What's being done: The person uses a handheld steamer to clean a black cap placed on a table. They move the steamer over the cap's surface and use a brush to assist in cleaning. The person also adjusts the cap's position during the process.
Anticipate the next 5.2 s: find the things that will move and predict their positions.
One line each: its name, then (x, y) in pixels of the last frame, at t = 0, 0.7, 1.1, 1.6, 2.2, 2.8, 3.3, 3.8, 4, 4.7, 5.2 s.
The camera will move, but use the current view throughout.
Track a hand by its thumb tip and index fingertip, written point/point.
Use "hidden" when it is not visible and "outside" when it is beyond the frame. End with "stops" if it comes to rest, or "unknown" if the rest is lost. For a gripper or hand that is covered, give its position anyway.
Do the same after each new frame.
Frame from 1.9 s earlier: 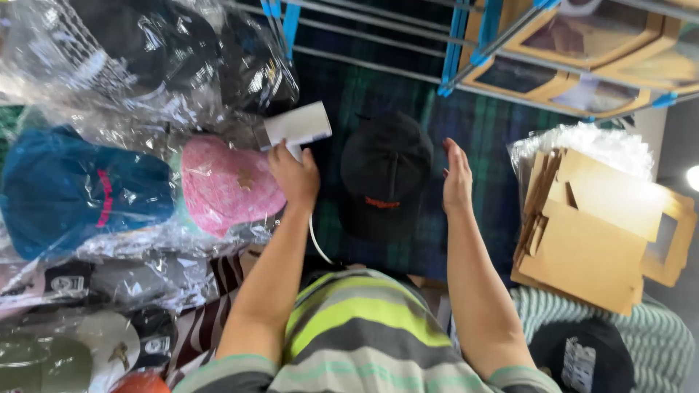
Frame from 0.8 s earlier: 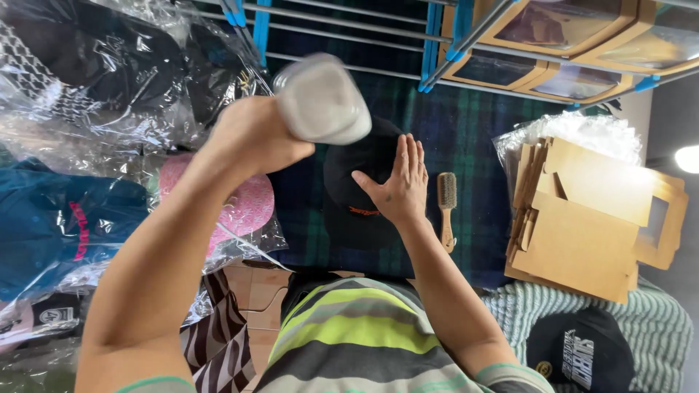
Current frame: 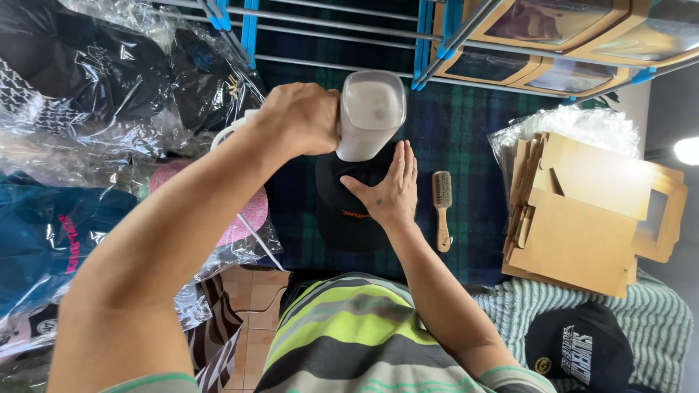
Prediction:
white handheld steamer: (369, 116) (380, 114) (373, 116) (400, 125) (358, 115) (291, 120) (282, 119) (380, 114) (398, 114) (387, 116) (380, 120)
left hand: (329, 131)/(330, 118) (333, 129)/(339, 124) (321, 134)/(327, 126) (345, 139)/(352, 132) (322, 142)/(320, 117) (284, 147)/(277, 150) (289, 154)/(265, 144) (342, 132)/(337, 112) (349, 131)/(350, 111) (342, 137)/(342, 116) (337, 138)/(334, 120)
right hand: (339, 184)/(403, 145) (339, 185)/(403, 144) (339, 184)/(402, 147) (340, 180)/(405, 145) (356, 172)/(387, 131) (376, 156)/(387, 130) (371, 161)/(399, 129) (353, 176)/(402, 145) stops

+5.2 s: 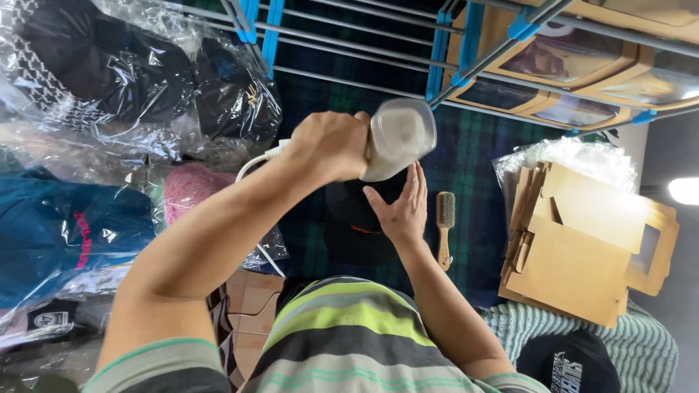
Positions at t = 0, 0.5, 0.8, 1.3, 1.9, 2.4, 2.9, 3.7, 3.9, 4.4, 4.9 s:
white handheld steamer: (398, 140) (308, 124) (290, 166) (288, 163) (351, 153) (286, 182) (285, 196) (286, 174) (283, 165) (371, 143) (366, 145)
left hand: (355, 154)/(352, 136) (300, 154)/(292, 154) (292, 192)/(289, 193) (283, 189)/(272, 198) (322, 175)/(311, 162) (290, 210)/(283, 212) (291, 221)/(287, 224) (289, 198)/(285, 200) (272, 188)/(275, 203) (343, 165)/(331, 154) (331, 166)/(323, 155)
right hand: (363, 191)/(416, 164) (370, 190)/(418, 163) (381, 173)/(412, 158) (380, 149)/(384, 136) (388, 149)/(388, 136) (386, 147)/(388, 133) (386, 150)/(388, 135) (385, 150)/(388, 135) (381, 151)/(390, 132) (356, 208)/(395, 158) (353, 211)/(398, 157)

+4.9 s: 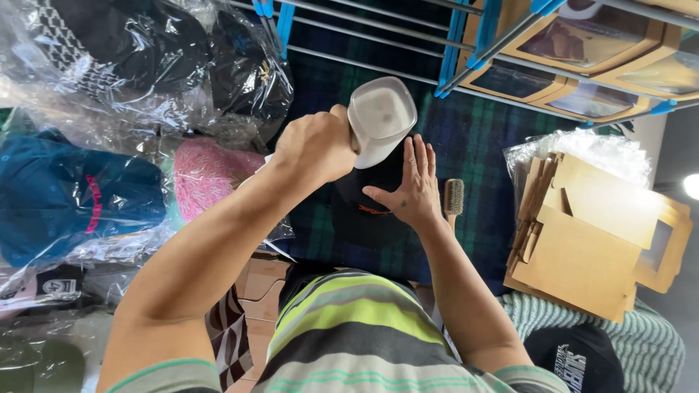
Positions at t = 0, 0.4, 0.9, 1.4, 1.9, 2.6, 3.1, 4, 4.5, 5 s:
white handheld steamer: (380, 121) (332, 142) (298, 170) (302, 131) (345, 186) (457, 136) (436, 130) (441, 105) (449, 130) (464, 149)
black cap with red-orange lettering: (370, 184) (374, 181) (378, 177) (374, 177) (394, 174) (380, 185) (379, 183) (388, 183) (388, 179) (390, 175)
left hand: (344, 140)/(336, 130) (316, 172)/(305, 159) (301, 195)/(298, 197) (298, 153)/(291, 158) (374, 216)/(361, 190) (389, 114)/(390, 116) (392, 118)/(389, 120) (397, 169)/(376, 131) (399, 186)/(377, 137) (401, 186)/(378, 134)
right hand: (362, 192)/(409, 139) (363, 193)/(411, 137) (367, 194)/(414, 139) (364, 194)/(412, 140) (359, 250)/(369, 211) (465, 169)/(474, 164) (441, 164)/(458, 137) (448, 143)/(463, 130) (461, 160)/(467, 149) (479, 162)/(468, 181)

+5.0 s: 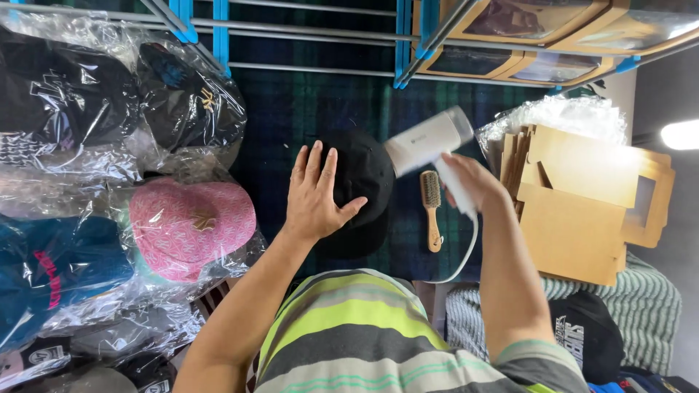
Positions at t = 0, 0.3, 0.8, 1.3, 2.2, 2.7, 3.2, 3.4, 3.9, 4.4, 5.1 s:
white handheld steamer: (429, 143) (444, 146) (410, 165) (402, 126) (439, 203) (432, 206) (433, 198) (442, 197) (431, 196) (432, 126) (423, 117)
right hand: (446, 155)/(439, 175) (455, 170)/(449, 180) (410, 205)/(432, 181) (402, 167)/(423, 149) (445, 226)/(433, 226) (440, 225)/(427, 235) (444, 219)/(431, 230) (453, 215)/(440, 217) (440, 212)/(427, 224) (445, 139)/(436, 148) (443, 127)/(436, 140)

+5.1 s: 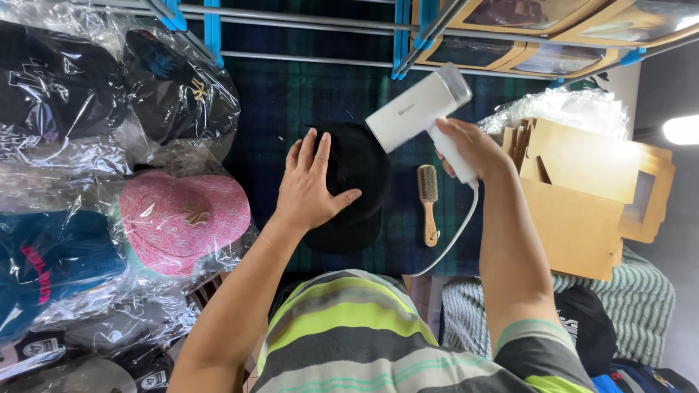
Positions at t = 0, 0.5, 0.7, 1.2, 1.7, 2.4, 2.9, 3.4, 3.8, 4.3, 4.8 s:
white handheld steamer: (419, 110) (431, 189) (436, 191) (401, 170) (383, 139) (412, 180) (426, 190) (428, 115) (442, 168) (298, 159) (244, 145)
black cap with red-orange lettering: (347, 186) (347, 186) (345, 189) (341, 191) (346, 193) (343, 186) (346, 185) (347, 184) (346, 186) (350, 171) (338, 186)
left hand: (361, 192)/(326, 134) (362, 191)/(327, 132) (361, 197)/(324, 134) (362, 201)/(321, 138) (362, 201)/(319, 138) (360, 201)/(315, 138) (358, 200)/(316, 139) (359, 202)/(315, 139) (353, 209)/(303, 147) (357, 236)/(327, 188) (291, 172)/(259, 154)
right hand: (440, 120)/(432, 134) (442, 205)/(431, 220) (444, 216)/(437, 214) (397, 213)/(426, 191) (383, 182)/(408, 150) (409, 217)/(431, 203) (433, 209)/(422, 221) (441, 131)/(434, 139) (453, 188)/(444, 192) (314, 228)/(318, 206) (374, 159)/(383, 134)

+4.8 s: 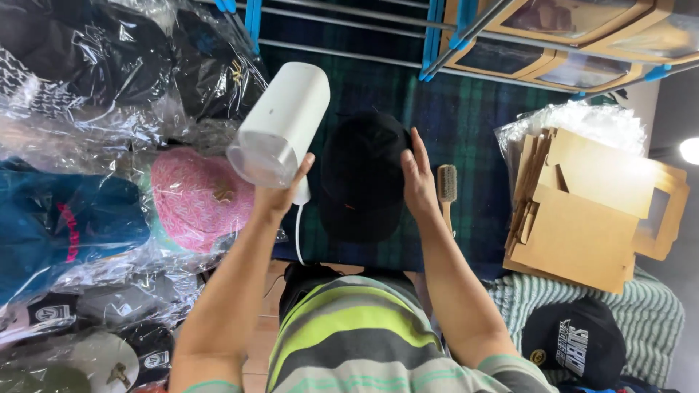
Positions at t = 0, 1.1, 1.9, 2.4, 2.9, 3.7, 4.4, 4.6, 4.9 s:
white handheld steamer: (281, 126) (385, 125) (401, 117) (394, 107) (303, 98) (384, 86) (409, 67) (410, 62) (429, 77)
left hand: (324, 155)/(292, 137) (354, 154)/(342, 124) (353, 139)/(355, 120) (359, 135)/(355, 116) (295, 127)/(284, 129) (361, 109)/(341, 91) (383, 79)/(377, 66) (388, 74)/(382, 63) (402, 87)/(395, 77)
right hand: (403, 151)/(412, 129) (343, 188)/(411, 143) (357, 179)/(432, 137) (357, 181)/(431, 140) (360, 180)/(428, 141) (356, 181)/(372, 158) stops

